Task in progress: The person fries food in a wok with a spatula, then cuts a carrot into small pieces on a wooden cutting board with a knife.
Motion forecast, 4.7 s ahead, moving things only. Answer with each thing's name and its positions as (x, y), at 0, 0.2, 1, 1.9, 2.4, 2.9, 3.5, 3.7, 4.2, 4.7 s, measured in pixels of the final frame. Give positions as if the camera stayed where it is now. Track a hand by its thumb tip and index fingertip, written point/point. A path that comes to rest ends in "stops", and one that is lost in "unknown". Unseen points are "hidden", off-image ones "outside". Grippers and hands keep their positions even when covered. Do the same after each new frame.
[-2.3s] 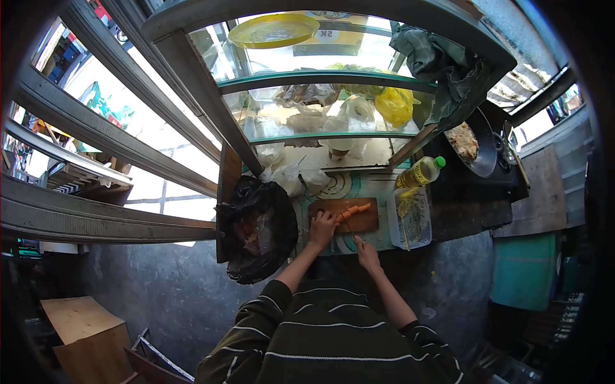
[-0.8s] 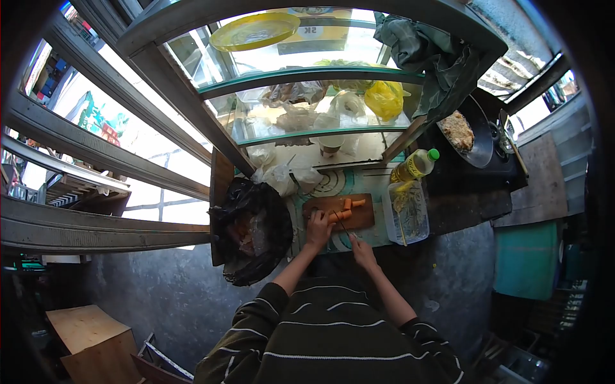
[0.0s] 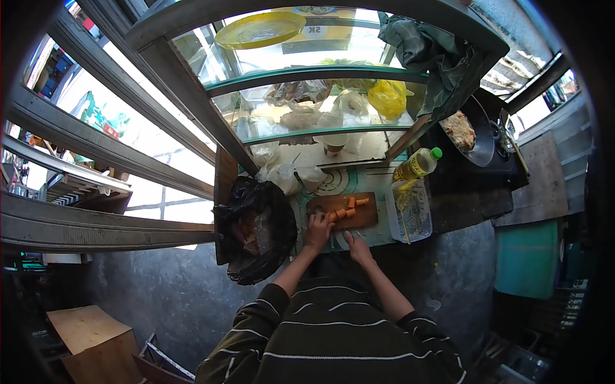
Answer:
kitchen knife: (343, 230) (342, 230) (344, 232) (341, 230) (338, 227) (356, 215) (360, 221) (361, 223) (365, 228) (277, 231)
short carrot chunk: hidden hidden hidden hidden (332, 216) (332, 216) (362, 211) (371, 218) (365, 225) (283, 233)
thick carrot end: (328, 218) (327, 218) (326, 220) (324, 221) (321, 221) (316, 210) stops
right hand: (346, 232)/(351, 246) (345, 229)/(350, 243) (348, 233)/(350, 247) (344, 231)/(350, 245) (340, 226)/(348, 241) (354, 221)/(356, 232) (357, 215)/(366, 209) (364, 220)/(372, 215) (358, 228)/(366, 216) (303, 239)/(300, 217)

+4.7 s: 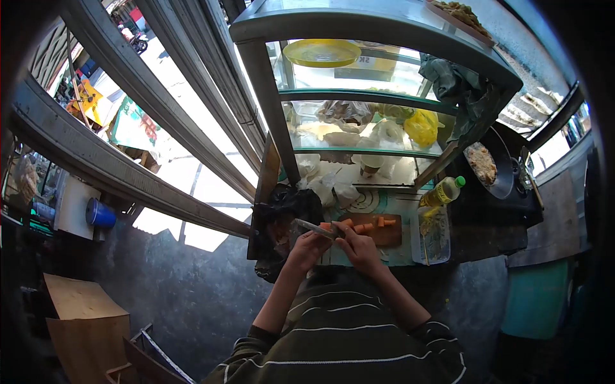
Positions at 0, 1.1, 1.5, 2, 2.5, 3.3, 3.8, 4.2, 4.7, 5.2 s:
kitchen knife: (317, 229) (258, 257) (256, 252) (257, 252) (256, 244) (254, 244) (258, 231) (252, 247) (254, 251) (258, 245)
short carrot chunk: (327, 228) (259, 250) (257, 249) (259, 246) (257, 247) (255, 247) (253, 247) (251, 243) (257, 244) (261, 245)
left hand: (318, 230)/(327, 228) (261, 247)/(272, 244) (262, 251)/(270, 246) (262, 248)/(270, 242) (261, 248)/(269, 243) (259, 247)/(268, 243) (256, 245)/(265, 241) (254, 243)/(263, 238) (259, 242)/(269, 238) (267, 247)/(273, 243)
right hand: (340, 239)/(340, 220) (277, 262)/(270, 238) (274, 258)/(269, 239) (276, 257)/(268, 235) (276, 253)/(268, 237) (273, 254)/(265, 237) (278, 243)/(270, 231) (271, 251)/(266, 229) (273, 255)/(265, 233) (277, 254)/(269, 234)

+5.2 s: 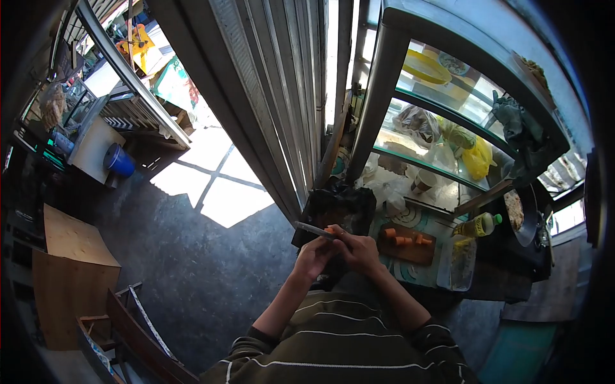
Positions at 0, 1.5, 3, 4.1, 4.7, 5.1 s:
kitchen knife: (318, 231) (315, 227) hidden (420, 269) (417, 271) (414, 269)
short carrot chunk: (329, 231) (324, 225) (319, 229) (409, 256) (416, 251) (415, 251)
left hand: (321, 236)/(329, 233) (318, 229)/(325, 225) (313, 228)/(323, 226) (411, 258)/(410, 250) (417, 256)/(417, 244) (417, 253)/(418, 247)
right hand: (336, 245)/(334, 222) (333, 238)/(329, 219) (336, 230)/(329, 218) (416, 267)/(417, 272) (420, 274)/(412, 284) (416, 274)/(408, 283)

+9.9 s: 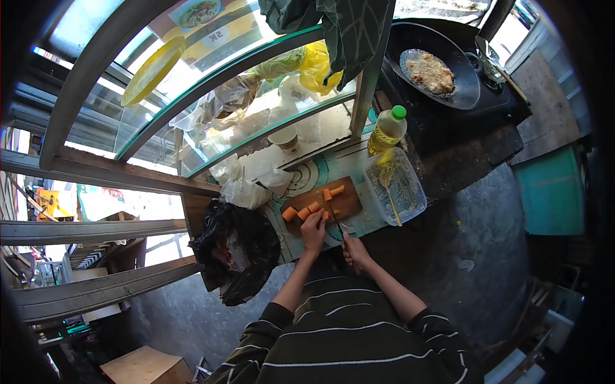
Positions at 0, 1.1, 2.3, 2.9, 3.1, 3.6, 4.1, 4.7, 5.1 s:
kitchen knife: (339, 226) (336, 227) (341, 229) (348, 225) (356, 225) (361, 227) (349, 228) (341, 229) (339, 226)
left hand: (325, 217)/(321, 209) (325, 218)/(323, 209) (325, 216)/(322, 204) (334, 216)/(330, 204) (337, 212)/(334, 203) (338, 208)/(334, 200) (327, 213)/(321, 205) stops
right hand: (344, 233)/(345, 248) (342, 231)/(344, 241) (347, 233)/(347, 248) (354, 233)/(359, 235) (363, 235)/(367, 234) (369, 237)/(374, 237) (356, 231)/(356, 242) (347, 234)/(347, 244) (344, 230)/(347, 242)

